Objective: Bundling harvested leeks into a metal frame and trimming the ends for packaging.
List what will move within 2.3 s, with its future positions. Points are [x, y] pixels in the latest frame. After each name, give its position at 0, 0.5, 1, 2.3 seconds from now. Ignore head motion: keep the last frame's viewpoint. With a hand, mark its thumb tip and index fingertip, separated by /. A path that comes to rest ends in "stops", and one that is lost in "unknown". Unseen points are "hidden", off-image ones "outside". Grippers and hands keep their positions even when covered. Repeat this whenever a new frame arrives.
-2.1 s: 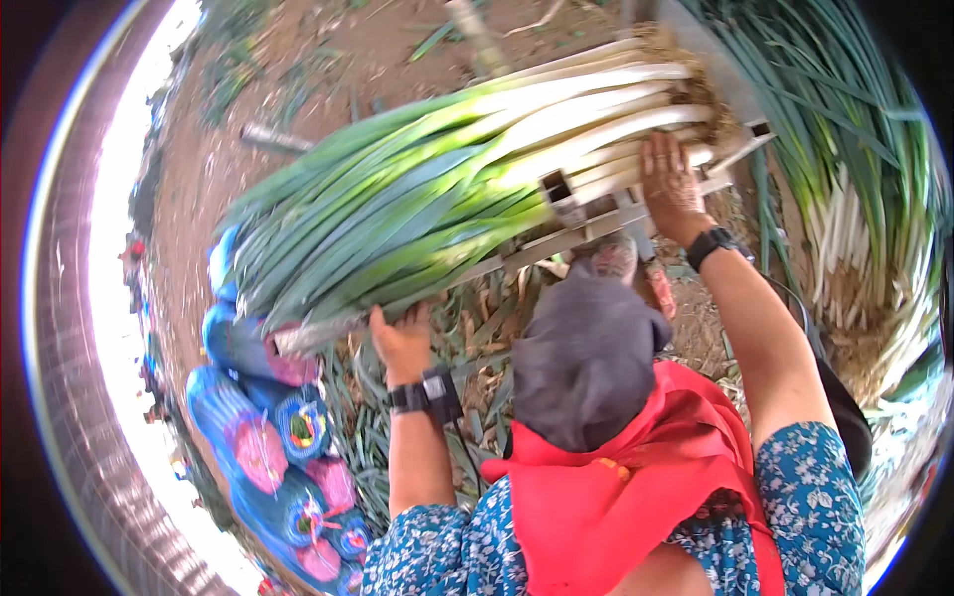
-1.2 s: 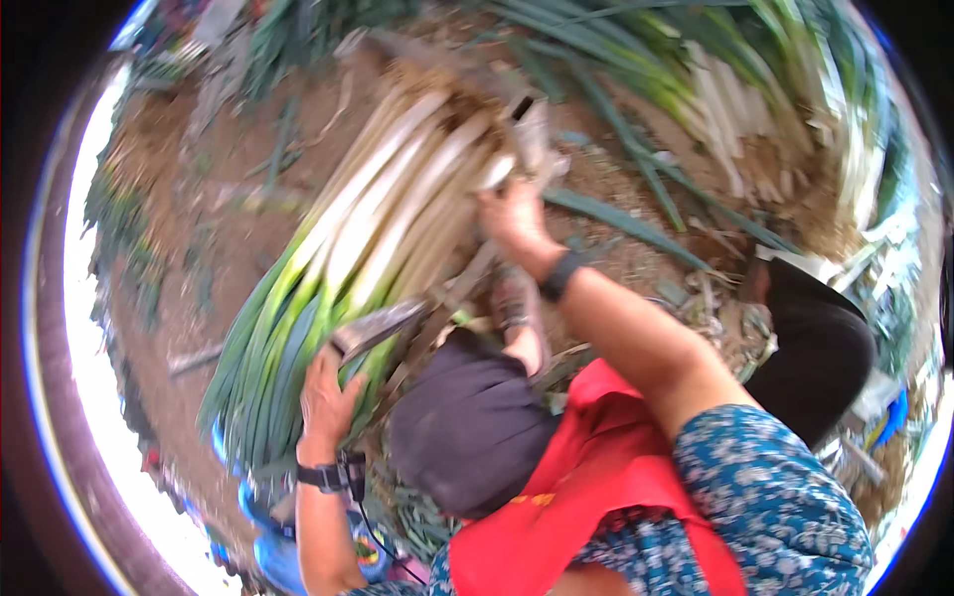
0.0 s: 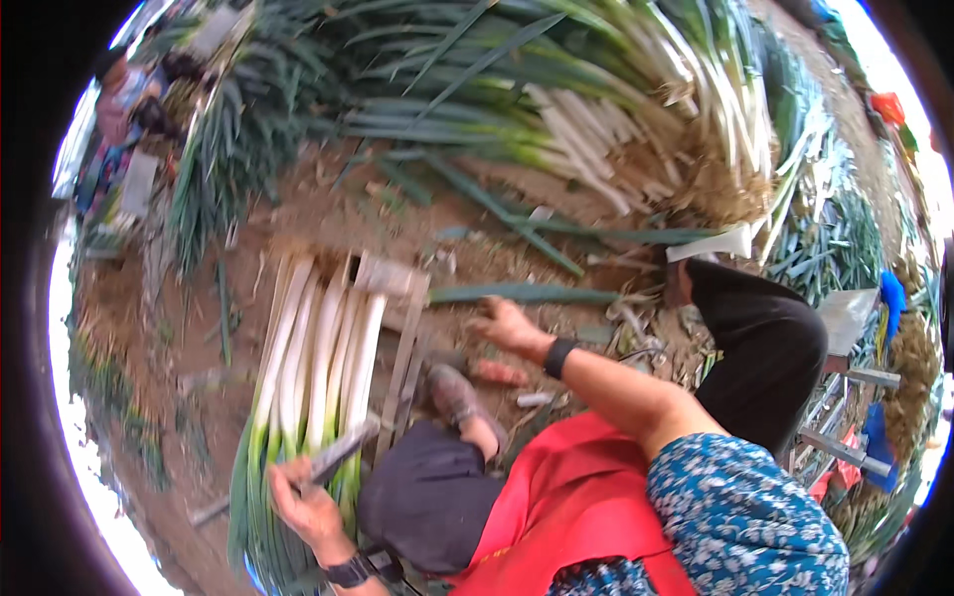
left hand: [267, 473]/[290, 476] [271, 456]/[286, 480] [331, 303]/[344, 336] [328, 209]/[341, 227]
right hand: [468, 325]/[478, 299] [361, 293]/[369, 262] [471, 166]/[487, 139] [840, 239]/[833, 234]

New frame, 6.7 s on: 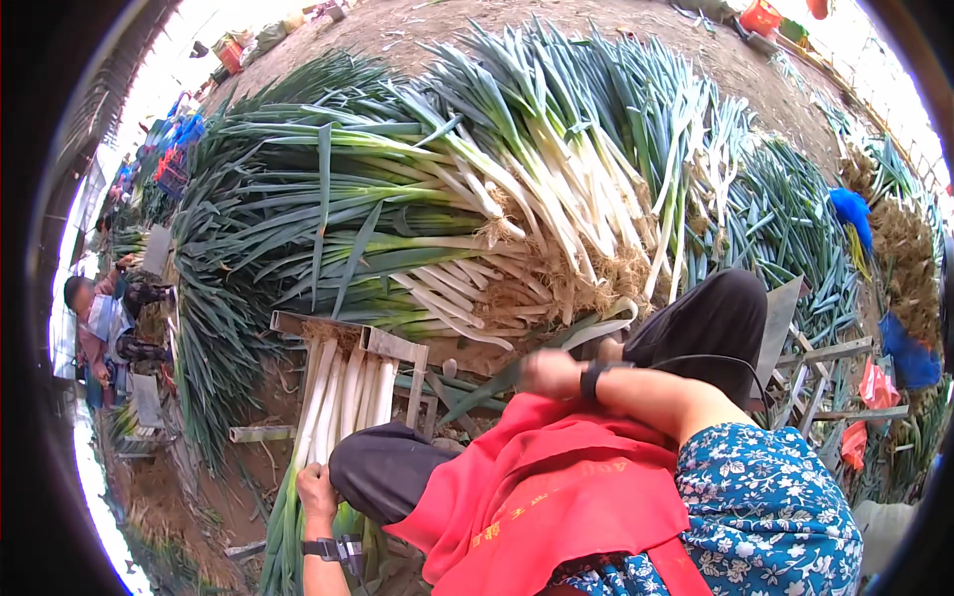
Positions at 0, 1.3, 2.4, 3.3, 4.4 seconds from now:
small bunch of thick leeks: hidden [486, 198] [448, 176] [448, 176] hidden
handful of long leeks: hidden hidden [550, 159] [550, 159] [552, 230]
left hand: [327, 463]/[322, 483] [315, 451]/[318, 467] [323, 476]/[330, 492] [321, 473]/[326, 488] [320, 453]/[327, 462]
right hand: [526, 348]/[529, 345] [493, 188]/[499, 189] [569, 165]/[573, 151] [706, 111]/[711, 105] [578, 269]/[551, 257]

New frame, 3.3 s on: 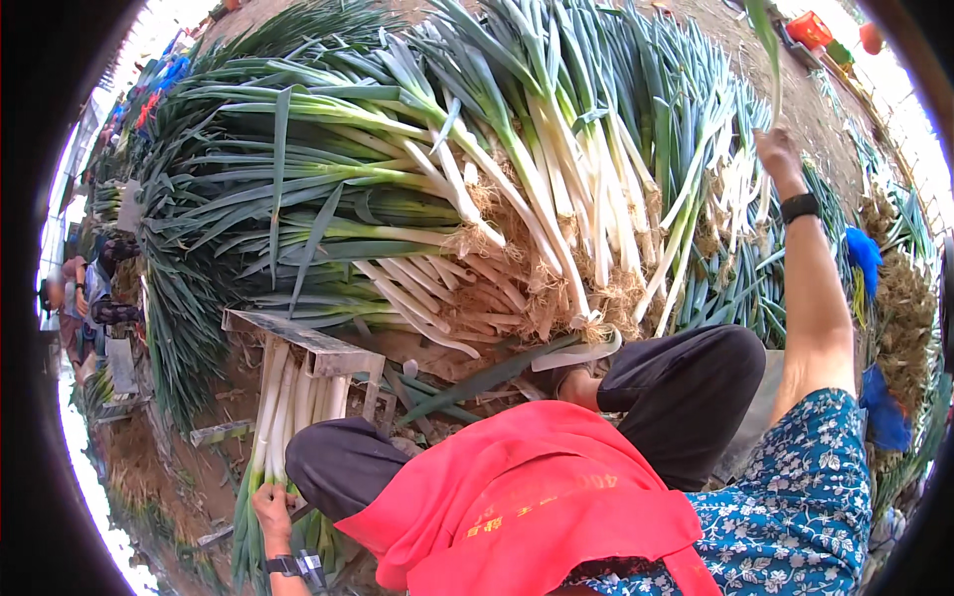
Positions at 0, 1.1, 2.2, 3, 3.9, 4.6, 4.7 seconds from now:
handful of long leeks: [559, 149] [534, 313] [267, 485] [246, 468] [265, 463] [252, 455] [257, 466]
left hand: [280, 471]/[285, 485] [276, 459]/[285, 466] [292, 514]/[298, 505] [248, 472]/[240, 465] [262, 452]/[261, 447] [255, 454]/[250, 445] [256, 464]/[248, 450]
right hand: [763, 132]/[770, 125] [556, 400]/[529, 342] [301, 394]/[288, 387] [269, 359]/[257, 358] [279, 384]/[278, 375] [277, 394]/[279, 389] [274, 388]/[274, 381]

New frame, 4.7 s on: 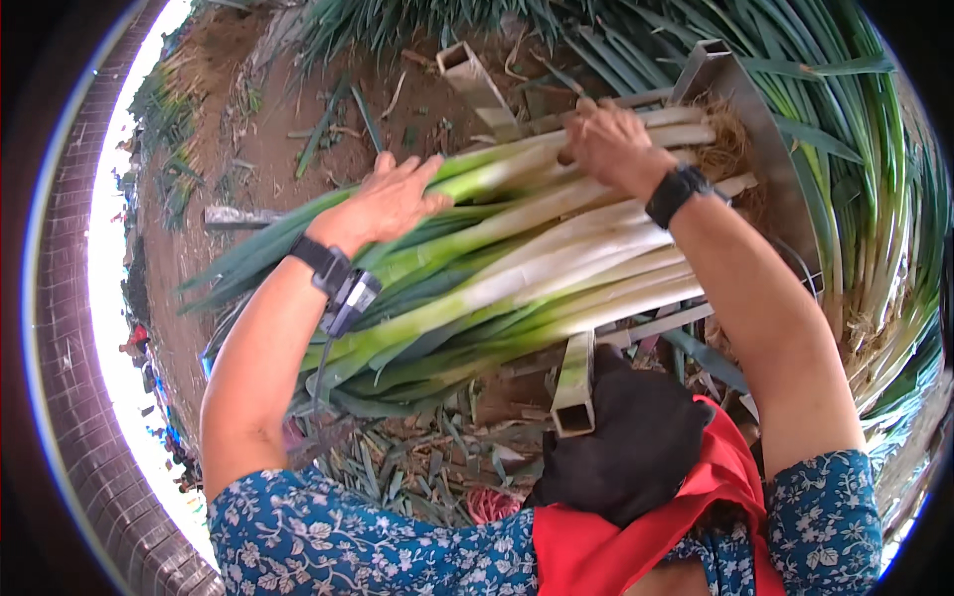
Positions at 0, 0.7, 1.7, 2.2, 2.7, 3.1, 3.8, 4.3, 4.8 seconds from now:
small bunch of thick leeks: hidden hidden hidden hidden hidden [922, 268] [906, 244] hidden hidden
handful of long leeks: [470, 216] [490, 227] [494, 205] [500, 217] [460, 193] stops
left hand: [445, 199]/[435, 163] [442, 186]/[442, 161] [455, 210]/[490, 177] [454, 214]/[491, 184] [459, 220]/[480, 181] [434, 218]/[459, 180] [640, 253]/[635, 220] [873, 395]/[866, 377] unknown
right hand: [576, 145]/[578, 136] [564, 257]/[549, 225] [623, 160]/[626, 154] [589, 277]/[575, 247] [598, 238]/[589, 227] [703, 253]/[708, 212] [857, 274]/[864, 269] [849, 485]/[852, 457] [773, 573]/[816, 535]

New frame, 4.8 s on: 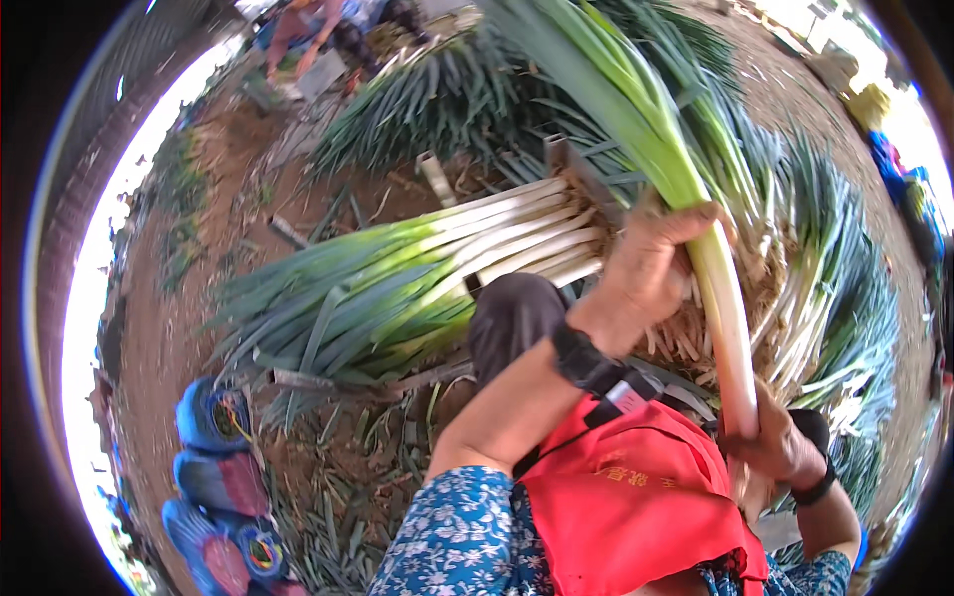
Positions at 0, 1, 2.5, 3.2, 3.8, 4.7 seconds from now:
small bunch of thick leeks: [689, 209] [406, 310] [440, 301] [439, 292] [444, 296] [427, 289]
left hand: [696, 199]/[694, 188] [400, 320]/[397, 300] [457, 334]/[444, 300] [464, 337]/[463, 308] [457, 320]/[453, 298] [466, 309]/[455, 304]
right hand: [724, 436]/[726, 366] [549, 255]/[537, 243] [531, 267]/[521, 253] [507, 255]/[496, 243] [525, 281]/[516, 266] [566, 246]/[565, 242]

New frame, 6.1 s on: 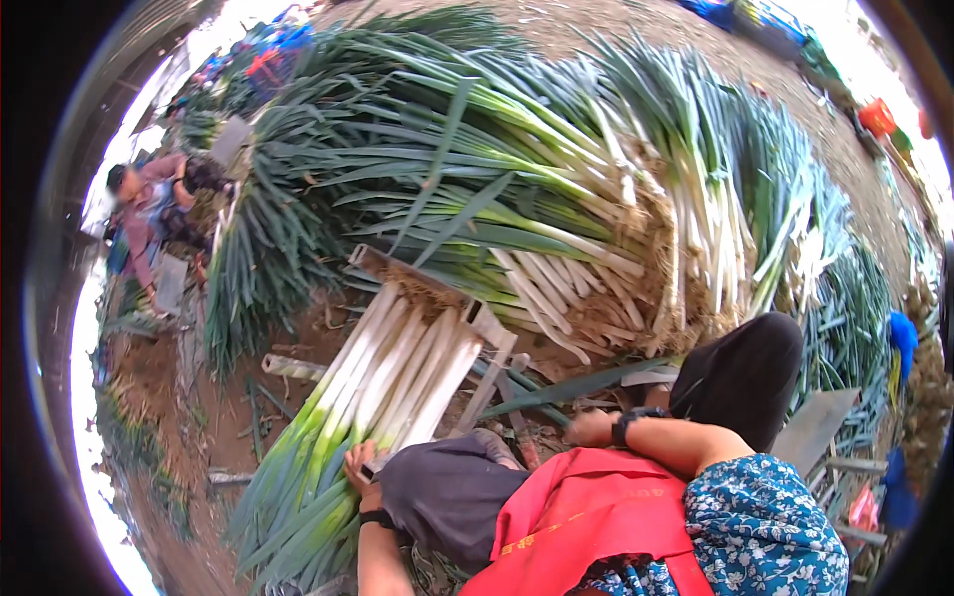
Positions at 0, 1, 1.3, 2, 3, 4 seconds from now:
single leek with roots: hidden [515, 261] [506, 283] [350, 464] [394, 437] [382, 451]
left hand: [385, 453]/[375, 451] [381, 464]/[371, 458] [397, 453]/[379, 447] [409, 444]/[380, 434] [397, 500]/[376, 477] [390, 497]/[381, 488]
right hand: [576, 445]/[573, 439] [537, 297]/[546, 298] [541, 350]/[535, 344] [372, 436]/[354, 425] [445, 410]/[425, 399] [605, 263]/[608, 262]

